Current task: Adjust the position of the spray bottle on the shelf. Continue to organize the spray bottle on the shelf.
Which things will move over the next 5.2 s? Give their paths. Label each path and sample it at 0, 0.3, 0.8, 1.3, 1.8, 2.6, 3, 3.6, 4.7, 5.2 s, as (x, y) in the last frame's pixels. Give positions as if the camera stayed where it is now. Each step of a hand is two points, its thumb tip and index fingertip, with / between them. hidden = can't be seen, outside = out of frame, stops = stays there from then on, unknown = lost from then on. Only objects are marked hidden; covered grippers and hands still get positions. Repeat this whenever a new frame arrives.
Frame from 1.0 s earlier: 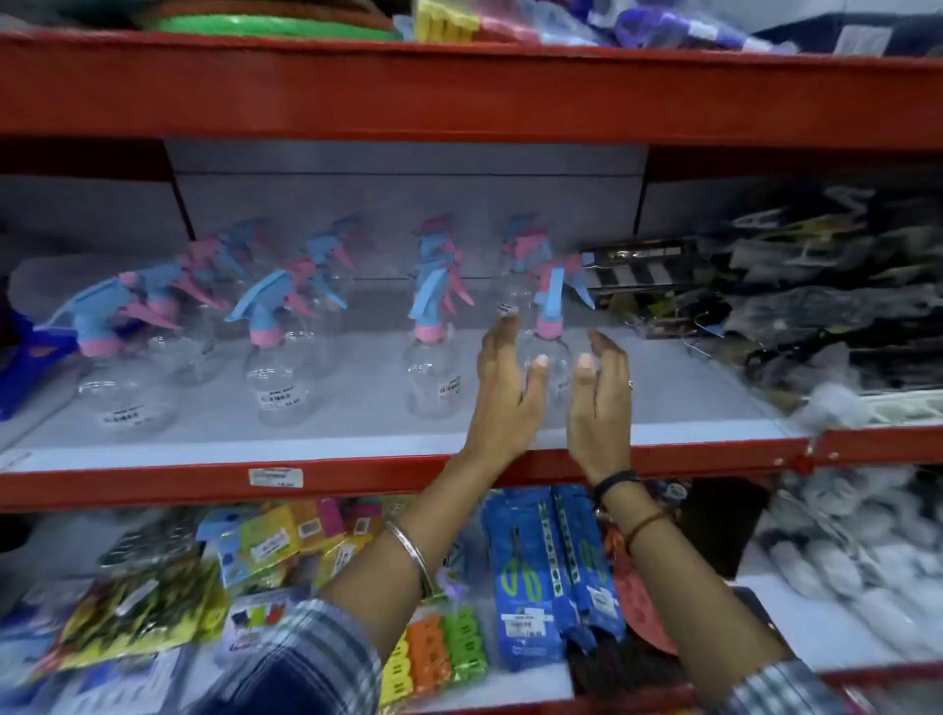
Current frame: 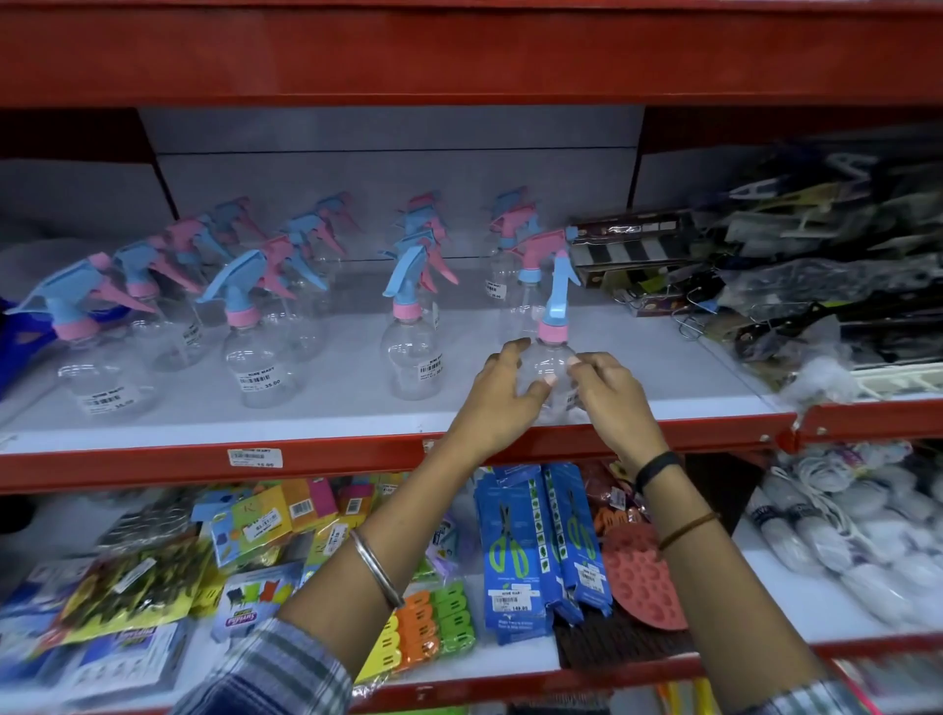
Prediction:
clear spray bottle with blue and pink trigger: (411, 339) (411, 339) (411, 339) (407, 360) (403, 373) stops
clear spray bottle with blue and pink trigger: (253, 345) (253, 345) (253, 345) (253, 345) (253, 345) (245, 360) (229, 379) (214, 382) stops
clear spray bottle with blue and pink trigger: (94, 358) (94, 358) (94, 358) (94, 358) (94, 358) (94, 358) (94, 358) (94, 358) (49, 387) (36, 390)
left hand: (552, 375)/(530, 336) (543, 384)/(519, 348) (402, 347)/(370, 321) (401, 380)/(391, 339) (358, 387)/(347, 358) (226, 376)/(229, 340) (209, 399)/(219, 355) (39, 367)/(26, 351) outside outside
right hand: (568, 357)/(563, 363) (574, 364)/(574, 365) (427, 350)/(445, 329) (418, 363)/(436, 347) (415, 386)/(440, 367) (245, 356)/(268, 349) (236, 373)/(263, 365) (39, 379)/(62, 357) (61, 364)/(71, 385) (41, 380)/(65, 405)

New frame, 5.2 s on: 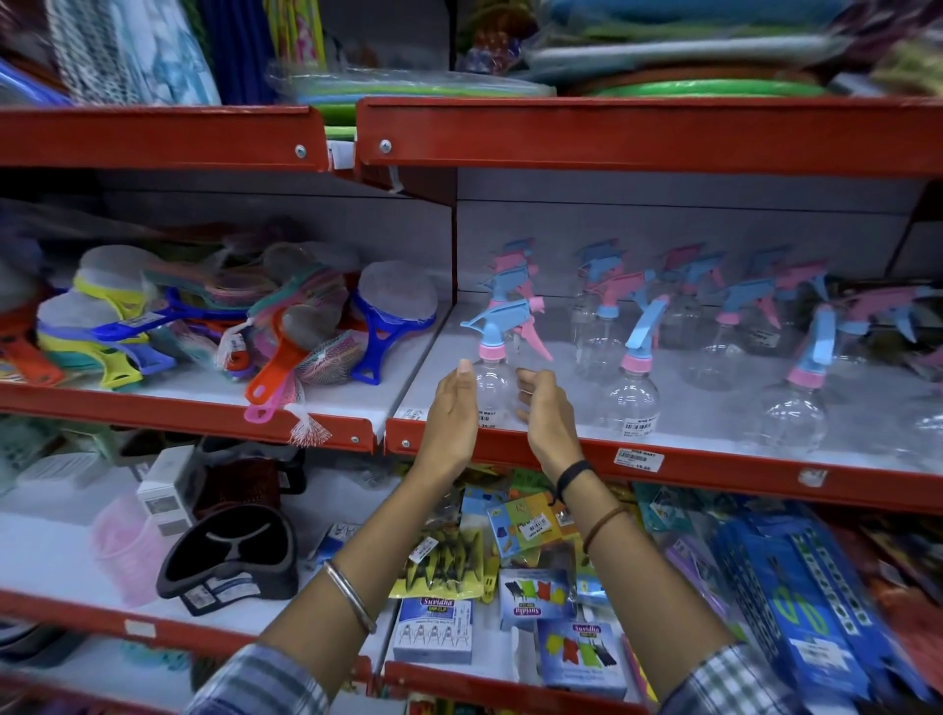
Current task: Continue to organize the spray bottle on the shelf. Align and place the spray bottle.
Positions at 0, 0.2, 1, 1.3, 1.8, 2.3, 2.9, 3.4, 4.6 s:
left hand: (465, 360)/(469, 356) (466, 364)/(472, 358) (635, 390)/(613, 386) (626, 373)/(617, 378) (631, 385)/(627, 369) (836, 422)/(787, 410) (835, 374)/(761, 382) outside/(935, 399) outside/(931, 389)
right hand: (534, 368)/(507, 391) (533, 374)/(510, 386) (687, 385)/(645, 380) (689, 398)/(648, 387) (745, 422)/(714, 397) (867, 394)/(814, 386) (890, 421)/(836, 409) outside outside

